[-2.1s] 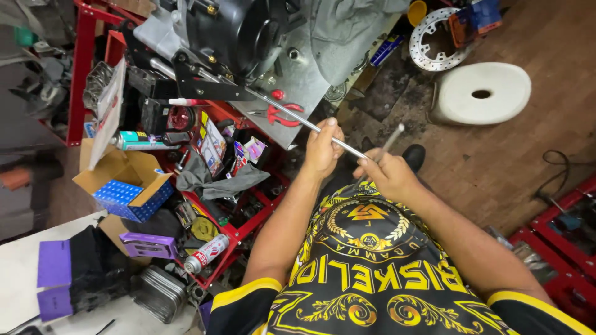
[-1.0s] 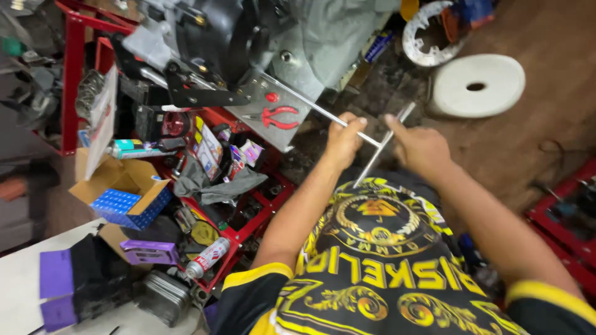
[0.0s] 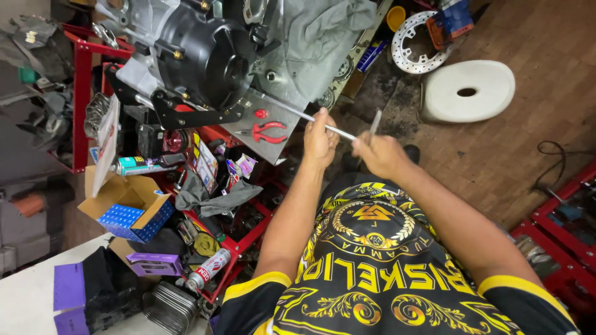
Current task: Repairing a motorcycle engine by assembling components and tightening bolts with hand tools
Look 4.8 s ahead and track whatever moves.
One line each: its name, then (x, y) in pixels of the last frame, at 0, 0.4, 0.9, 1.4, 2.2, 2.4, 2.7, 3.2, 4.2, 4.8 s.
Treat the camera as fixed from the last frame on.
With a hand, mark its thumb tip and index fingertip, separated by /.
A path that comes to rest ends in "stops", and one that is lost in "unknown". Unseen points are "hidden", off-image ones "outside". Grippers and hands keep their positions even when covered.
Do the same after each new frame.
chrome T-handle wrench: (309, 118) (327, 113) (317, 98) (315, 97) (315, 100) (312, 99) (313, 97) (316, 95) (335, 61) (330, 57)
left hand: (324, 109)/(329, 127) (343, 103)/(347, 121) (338, 92)/(342, 110) (363, 105)/(357, 113) (333, 94)/(327, 103) (329, 92)/(323, 100) (330, 89)/(324, 95) (357, 102)/(352, 108) (370, 61)/(367, 76) (383, 63)/(378, 74)
right hand: (355, 143)/(356, 145) (371, 143)/(374, 144) (362, 129)/(369, 123) (397, 141)/(399, 113) (381, 146)/(386, 122) (377, 134)/(386, 112) (366, 129)/(372, 131) (389, 131)/(377, 99) (401, 97)/(389, 78) (397, 96)/(388, 101)

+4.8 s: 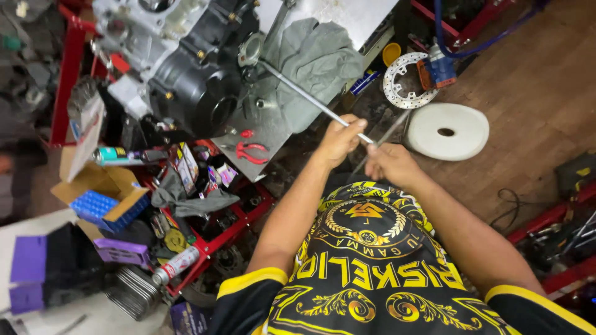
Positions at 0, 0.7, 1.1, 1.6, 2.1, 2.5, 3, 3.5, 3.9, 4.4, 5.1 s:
chrome T-handle wrench: (319, 104) (323, 105) (320, 105) (317, 104) (314, 118) (318, 106) (317, 105) (316, 108) (317, 106) (323, 99) (320, 26)
left hand: (364, 120)/(358, 128) (364, 118)/(362, 127) (363, 119)/(360, 129) (362, 116)/(359, 127) (355, 108)/(353, 111) (351, 113)/(346, 123) (348, 107)/(343, 116) (342, 108)/(337, 116) (340, 104)/(336, 113) (352, 101)/(353, 108) (228, 198)/(226, 195)
right hand: (372, 151)/(364, 152) (381, 158)/(394, 127) (371, 165)/(374, 158) (381, 164)/(377, 139) (419, 167)/(419, 169) (384, 161)/(382, 148) (376, 166)/(369, 139) (375, 172)/(369, 151) (369, 152)/(385, 156) (383, 142)/(380, 140) (346, 38)/(344, 48)

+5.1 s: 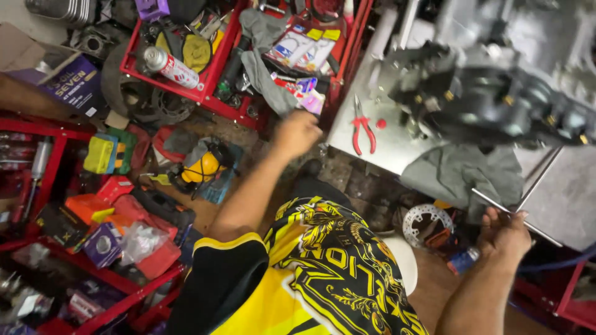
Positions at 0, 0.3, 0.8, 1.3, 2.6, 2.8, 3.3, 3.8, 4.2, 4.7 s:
chrome T-handle wrench: (534, 186) (504, 186) hidden hidden hidden hidden hidden hidden hidden hidden
torque wrench with black and green grip: (237, 61) (237, 61) (237, 61) (237, 61) (319, 100) (324, 117) (328, 153) (329, 183) (335, 189) (333, 203)
small grey rag: (265, 65) (265, 65) (255, 43) (267, 62) (271, 67) stops
chrome deep socket: hidden hidden hidden hidden hidden hidden (367, 114) (347, 138) (340, 150) (327, 144)
left hand: (315, 129)/(316, 123) (242, 62)/(231, 50) (260, 70)/(258, 72) (265, 70)/(267, 71) (248, 42)/(249, 46) (254, 50)/(254, 53) (261, 50)/(265, 47) (227, 59)/(229, 55) (238, 73)/(243, 74) (241, 73)/(242, 73)
right hand: (526, 212)/(510, 209) (472, 213)/(465, 211) (348, 178)/(350, 175) (343, 170)/(347, 171) (339, 81)/(315, 70) (331, 103)/(325, 110) (318, 140)/(320, 147) (315, 160)/(316, 171) (324, 171)/(320, 184) (309, 153)/(308, 164)

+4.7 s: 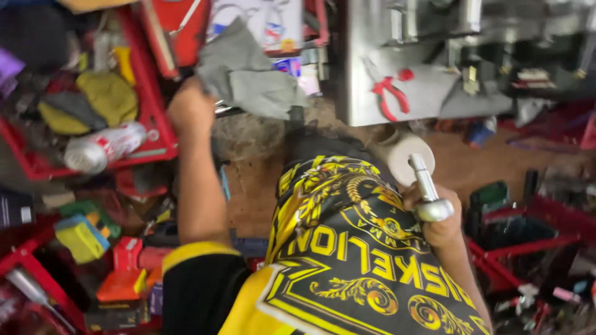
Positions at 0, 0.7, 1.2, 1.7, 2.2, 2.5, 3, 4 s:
torque wrench with black and green grip: (426, 207) (411, 203) (413, 198) (411, 201) (413, 203) (411, 204) (403, 210) (413, 211)
chrome deep socket: (422, 176) (401, 184) (204, 100) (195, 93) (195, 95) (196, 91) (199, 91) hidden
left hand: (201, 95)/(200, 94) (392, 172)/(401, 165) (215, 105)/(203, 107) (204, 98)/(199, 103) (204, 101)/(199, 108) (198, 98)/(195, 86) (196, 98)/(195, 85) (207, 103)/(203, 99)
right hand: (414, 202)/(408, 204) (424, 215)/(410, 206) (430, 210)/(409, 202) (430, 213)/(407, 199) (430, 213)/(405, 206) (430, 214)/(409, 197) (425, 219)/(400, 208) (428, 221)/(403, 210)

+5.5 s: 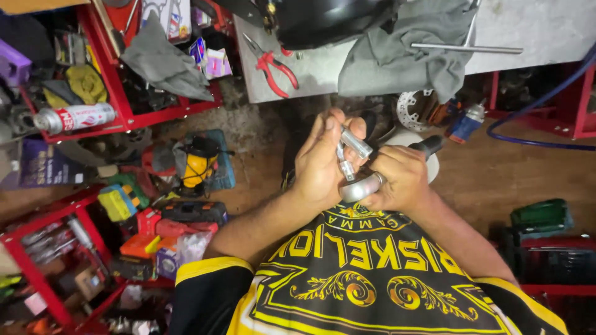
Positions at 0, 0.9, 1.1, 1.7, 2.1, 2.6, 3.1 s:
torque wrench with black and green grip: (386, 172) (345, 184) (323, 203) (301, 217) (314, 189) (286, 189) (313, 203)
chrome deep socket: (356, 143) (320, 161) (294, 175) hidden hidden hidden hidden
slim chrome socket with adapter: (345, 166) (321, 165) (298, 181) (262, 188) (270, 152) hidden hidden
left hand: (330, 122)/(340, 119) (289, 133)/(304, 132) (263, 141)/(278, 144) (229, 129)/(238, 136) (241, 141)/(249, 119) (190, 151)/(221, 134) (178, 191)/(224, 167)
right hand: (362, 206)/(375, 175) (330, 193)/(343, 179) (303, 211)/(322, 193) (273, 252)/(298, 210) (299, 191)/(315, 191) (347, 231)/(343, 197) (390, 228)/(408, 206)

